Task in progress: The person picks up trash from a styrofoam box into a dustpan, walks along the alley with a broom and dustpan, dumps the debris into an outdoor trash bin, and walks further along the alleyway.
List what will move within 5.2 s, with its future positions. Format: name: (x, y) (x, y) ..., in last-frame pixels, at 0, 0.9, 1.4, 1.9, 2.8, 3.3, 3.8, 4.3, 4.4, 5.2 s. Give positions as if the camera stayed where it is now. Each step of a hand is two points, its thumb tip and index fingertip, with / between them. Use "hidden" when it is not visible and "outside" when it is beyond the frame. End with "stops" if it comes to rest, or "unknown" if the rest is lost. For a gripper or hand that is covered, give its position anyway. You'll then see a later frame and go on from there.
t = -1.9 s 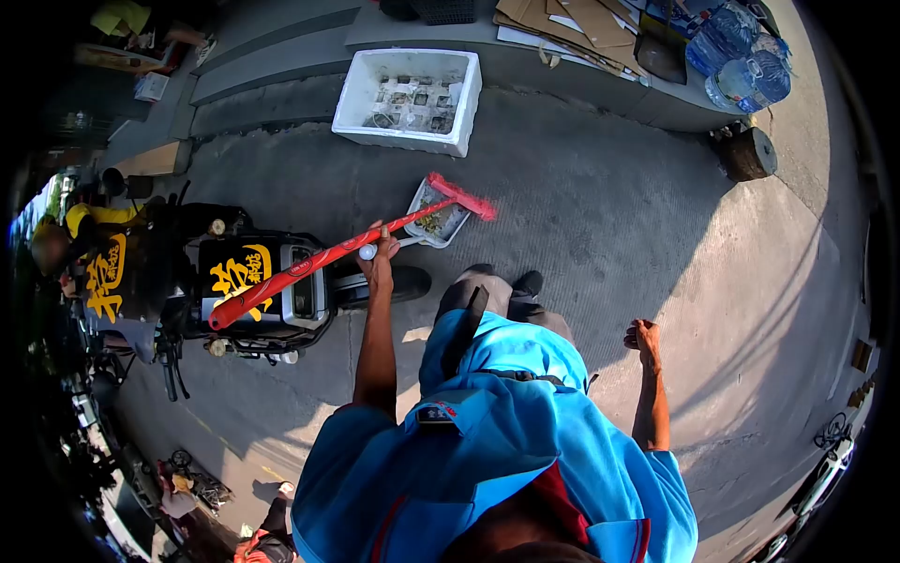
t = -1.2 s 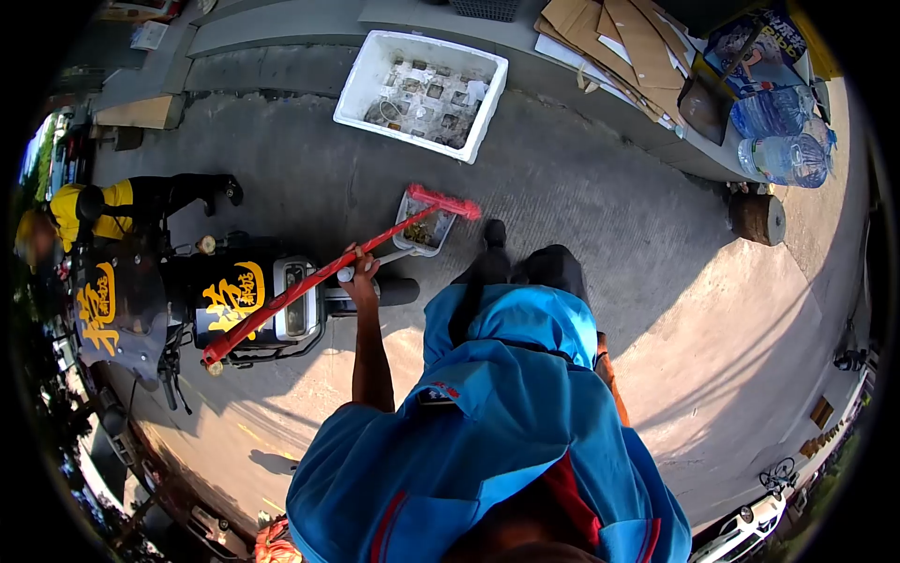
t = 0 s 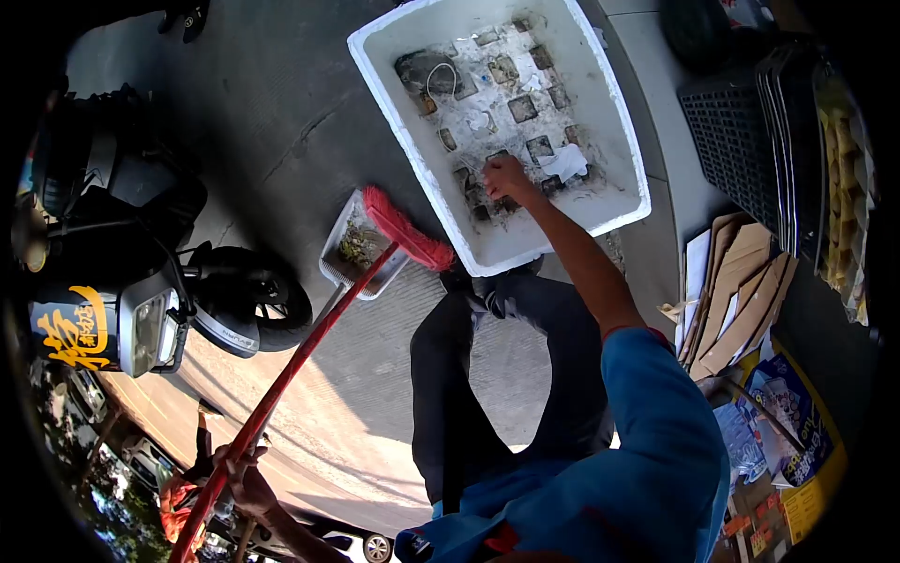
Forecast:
red broom: (312, 339) (309, 362) (288, 482) (341, 535) outside (552, 541) outside outside outside outside
white long-handled dustpan: (360, 251) (345, 263) (338, 402) (409, 509) (525, 560) (577, 535) (582, 552) (553, 509) (550, 509) (566, 517)
looped white cord: (442, 79) (555, 134) (704, 438) (688, 515) outside (603, 548) outside (567, 519) (570, 517) (633, 524)
left hand: (224, 465)/(224, 443) (249, 466)/(247, 455) (288, 496)/(278, 471) (345, 548)/(331, 524) outside (555, 541)/(559, 541) (564, 561)/(560, 554) (557, 514)/(549, 504) (556, 515)/(545, 505) (602, 522)/(595, 514)
right hand: (483, 170)/(482, 176) (517, 161)/(519, 175) (733, 393)/(689, 377) (722, 478)/(703, 479) (553, 550)/(528, 546) (595, 530)/(574, 531) outside outside outside outside

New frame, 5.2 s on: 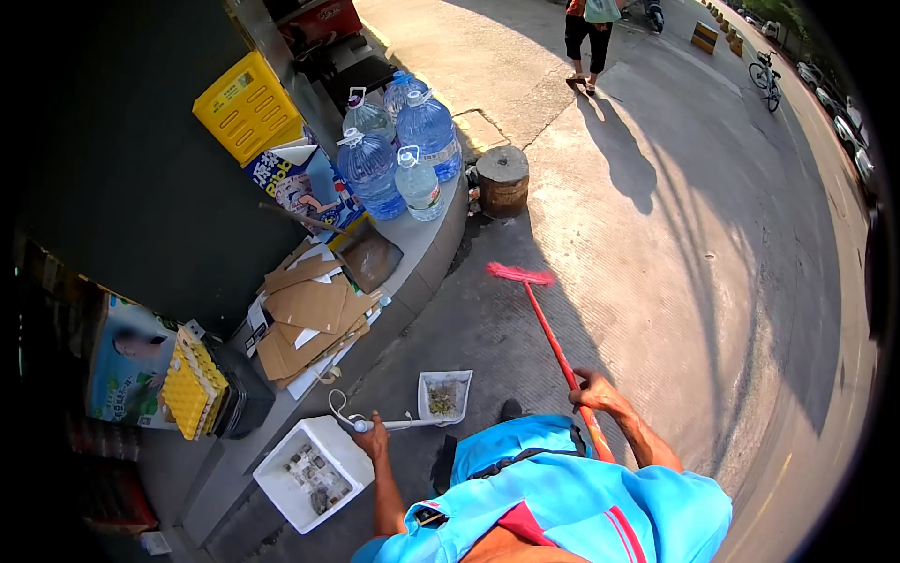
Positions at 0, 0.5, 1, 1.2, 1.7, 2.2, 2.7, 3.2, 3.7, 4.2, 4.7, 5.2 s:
red broom: (557, 352) (589, 354) (593, 324) (602, 298) (620, 236) (641, 178) (639, 146) (628, 120) (627, 77) (624, 55) (622, 41) (614, 24)
white long-handled dustpan: (443, 398) (472, 349) (479, 315) (489, 291) (522, 209) (592, 143) (582, 104) (560, 87) (569, 80) (574, 52) (575, 35) (574, 26)
looped white cord: (340, 407) (408, 339) (415, 304) (434, 270) (489, 193) (550, 118) (544, 83) (519, 71) (518, 59) (530, 33) (537, 17) (540, 10)
left hand: (374, 412)/(373, 422) (407, 360)/(396, 369) (423, 327)/(421, 332) (434, 296)/(433, 301) (494, 212)/(488, 216) (560, 133)/(555, 140) (558, 93)/(554, 99) (538, 80)/(534, 85) (536, 65)/(529, 70) (544, 39)/(542, 42) (549, 23)/(547, 25) (550, 15)/(549, 17)
right hand: (575, 396)/(573, 377) (593, 413)/(599, 401) (602, 382)/(601, 385) (607, 354)/(606, 357) (630, 287)/(628, 294) (657, 213)/(657, 219) (652, 177)/(652, 182) (641, 138)/(641, 143) (641, 87)/(643, 92) (633, 60)/(634, 65) (626, 46)/(627, 48) (622, 28)/(623, 32)

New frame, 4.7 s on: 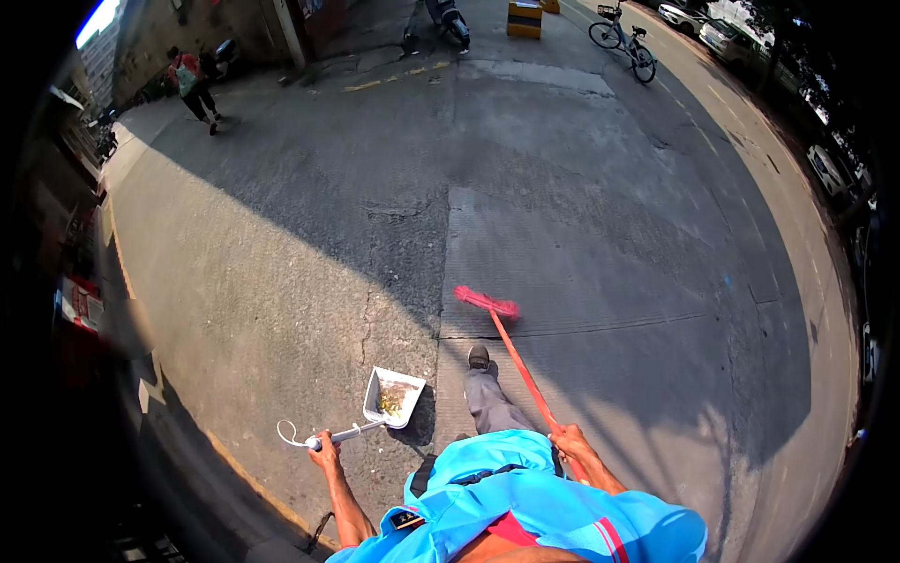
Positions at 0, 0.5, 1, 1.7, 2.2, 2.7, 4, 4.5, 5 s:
red broom: (522, 366) (458, 237) (413, 177) (395, 127) (368, 96) (358, 86) (326, 61) (310, 61) (296, 58)
white long-handled dustpan: (392, 398) (365, 317) (340, 248) (317, 148) (318, 130) (307, 111) (298, 90) (284, 80) (266, 77)
looped white cord: (290, 435) (275, 376) (254, 285) (257, 170) (270, 152) (266, 125) (262, 97) (247, 88) (242, 87)
left hand: (325, 431)/(323, 434) (301, 359)/(301, 366) (278, 277)/(277, 286) (279, 163)/(279, 169) (287, 143)/(288, 150) (281, 118)/(281, 124) (272, 94)/(272, 99) (255, 86)/(256, 89) (251, 84)/(251, 86)
right hand: (551, 435)/(553, 437) (496, 277)/(499, 278) (442, 203)/(446, 208) (417, 140)/(421, 145) (394, 97)/(397, 100) (381, 85)/(384, 88) (340, 56)/(344, 59) (321, 57)/(324, 59) (306, 53)/(309, 55)

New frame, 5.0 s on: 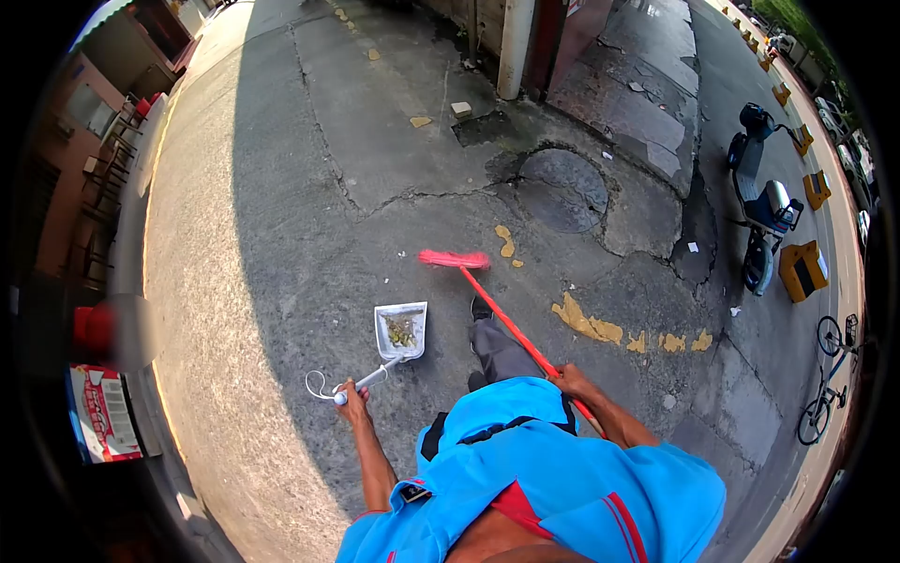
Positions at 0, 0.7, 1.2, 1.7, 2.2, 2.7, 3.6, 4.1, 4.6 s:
red broom: (515, 331) (464, 203) (421, 118) (394, 97) (360, 65) (335, 46) (320, 25) (312, 17) (304, 5)
white long-handled dustpan: (401, 332) (379, 285) (346, 209) (313, 129) (299, 102) (287, 89) (277, 54) (275, 43) (274, 30)
looped white cord: (318, 386) (295, 337) (267, 246) (253, 160) (246, 133) (242, 112) (242, 70) (243, 56) (244, 40)
left hand: (348, 380)/(349, 383) (324, 324)/(325, 329) (293, 237)/(294, 244) (276, 152)/(276, 157) (264, 123)/(264, 129) (258, 103)/(259, 108) (255, 64)/(255, 67) (255, 51)/(255, 54) (255, 35)/(255, 39)
right hand: (547, 378)/(550, 374) (509, 241)/(513, 242) (453, 144)/(458, 148) (424, 116)/(431, 121) (383, 70)/(389, 74) (356, 46)/(359, 50) (331, 24)/(334, 27) (325, 14)/(328, 16) (313, 2)/(315, 4)

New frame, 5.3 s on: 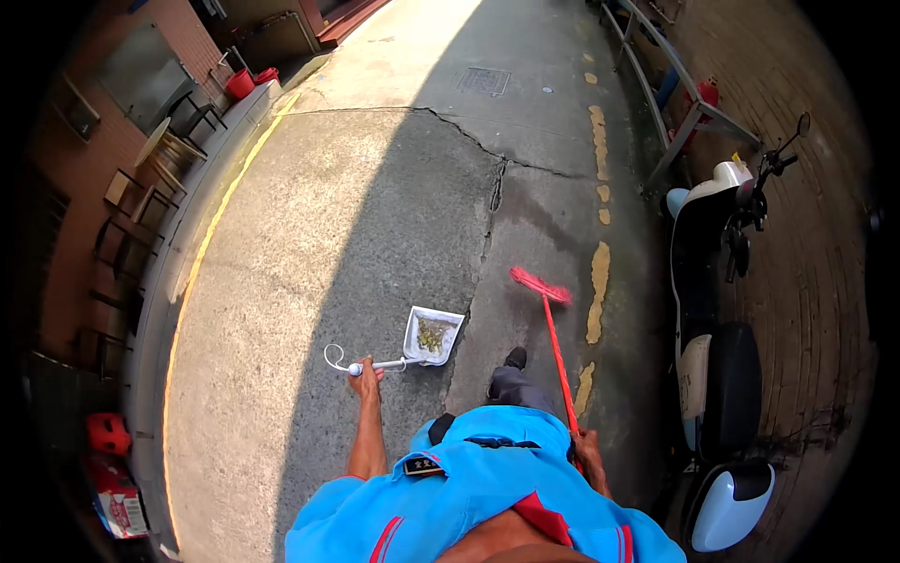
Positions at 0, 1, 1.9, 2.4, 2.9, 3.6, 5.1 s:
red broom: (558, 358) (568, 142) (560, 51) (564, 37) (558, 20) outside outside
white long-handled dustpan: (430, 336) (473, 140) (504, 60) (510, 39) (513, 24) (499, 4) outside
looped white cord: (335, 358) (400, 129) (457, 53) (471, 30) (481, 18) (478, 2) outside
left hand: (369, 357)/(368, 360) (424, 132)/(421, 138) (474, 55)/(472, 60) (485, 32)/(484, 36) (492, 19)/(490, 23) (487, 2)/(488, 5) outside
right hand: (570, 429)/(570, 434) (583, 175)/(584, 182) (578, 65)/(579, 69) (582, 44)/(583, 49) (575, 25)/(576, 28) (549, 0)/(551, 4) outside

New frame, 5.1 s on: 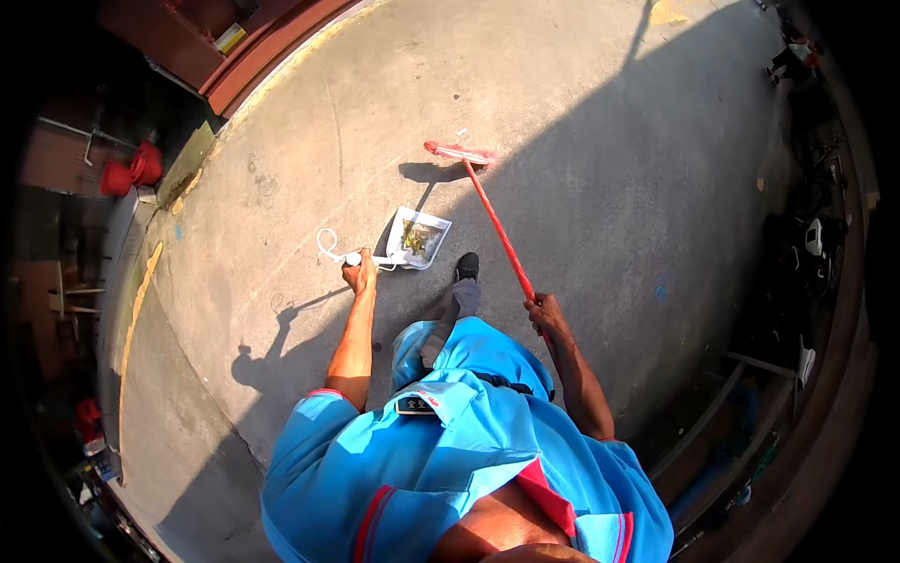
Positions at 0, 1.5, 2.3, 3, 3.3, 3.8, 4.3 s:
red broom: (506, 242) (452, 195) (501, 231) (600, 197) (669, 223) (715, 246) (751, 219)
white long-handled dustpan: (416, 238) (415, 199) (437, 199) (505, 181) (574, 171) (678, 165) (725, 150)
looped white cord: (329, 245) (340, 216) (343, 211) (413, 159) (498, 123) (640, 96) (704, 94)
left hand: (365, 249)/(365, 249) (376, 221)/(377, 225) (375, 223)/(377, 223) (451, 175)/(444, 177) (527, 146)/(518, 147) (652, 119)/(644, 122) (711, 118)/(706, 118)
right hand: (527, 301)/(529, 306) (484, 226)/(488, 230) (548, 293)/(547, 295) (622, 279)/(615, 280) (664, 287)/(658, 293) (705, 286)/(698, 291) (749, 253)/(743, 255)

